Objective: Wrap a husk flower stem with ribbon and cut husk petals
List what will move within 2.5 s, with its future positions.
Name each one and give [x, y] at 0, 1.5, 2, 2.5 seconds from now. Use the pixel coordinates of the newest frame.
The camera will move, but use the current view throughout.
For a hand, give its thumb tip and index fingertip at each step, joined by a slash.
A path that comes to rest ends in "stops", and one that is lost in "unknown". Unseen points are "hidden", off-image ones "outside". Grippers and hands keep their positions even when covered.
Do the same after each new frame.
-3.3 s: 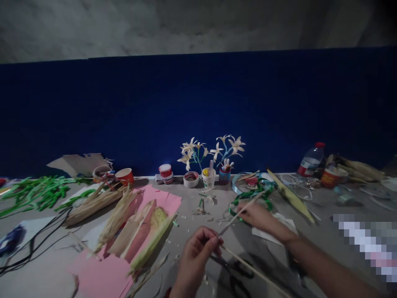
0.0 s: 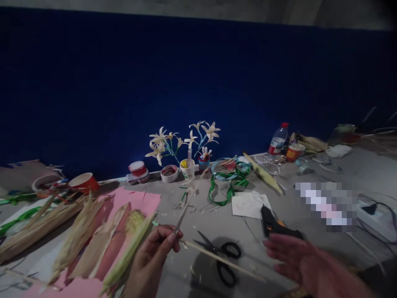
pale corn husk strip: [184, 213] [219, 240] [219, 251] [219, 262]
thin wooden skewer: [223, 261] hidden hidden [230, 282]
left hand: [172, 233]/[172, 246] [205, 250]/[204, 261] [200, 261]/[212, 263] [204, 259]/[207, 267]

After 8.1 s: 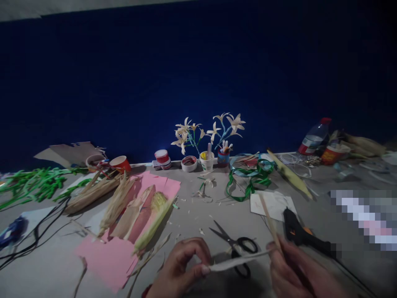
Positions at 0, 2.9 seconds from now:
pale corn husk strip: [236, 262] [232, 243]
thin wooden skewer: [272, 228] [316, 212]
left hand: [208, 267]/[203, 272] [227, 258]/[223, 260]
right hand: [273, 238]/[283, 279] [231, 258]/[233, 260]

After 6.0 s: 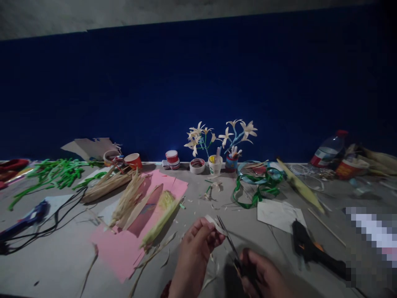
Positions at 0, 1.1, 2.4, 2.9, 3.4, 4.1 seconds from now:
black-handled scissors: [237, 255] [249, 239] hidden hidden [252, 247] [270, 239]
pale corn husk strip: [213, 225] [221, 242] [221, 238] [222, 238] [222, 240] [235, 241]
left hand: [213, 223]/[212, 230] [210, 249]/[207, 266] [218, 237]/[217, 247] [219, 236]/[217, 245] [222, 234]/[218, 244] [221, 256]/[227, 262]
right hand: [242, 270]/[240, 275] [231, 248]/[238, 244] unknown

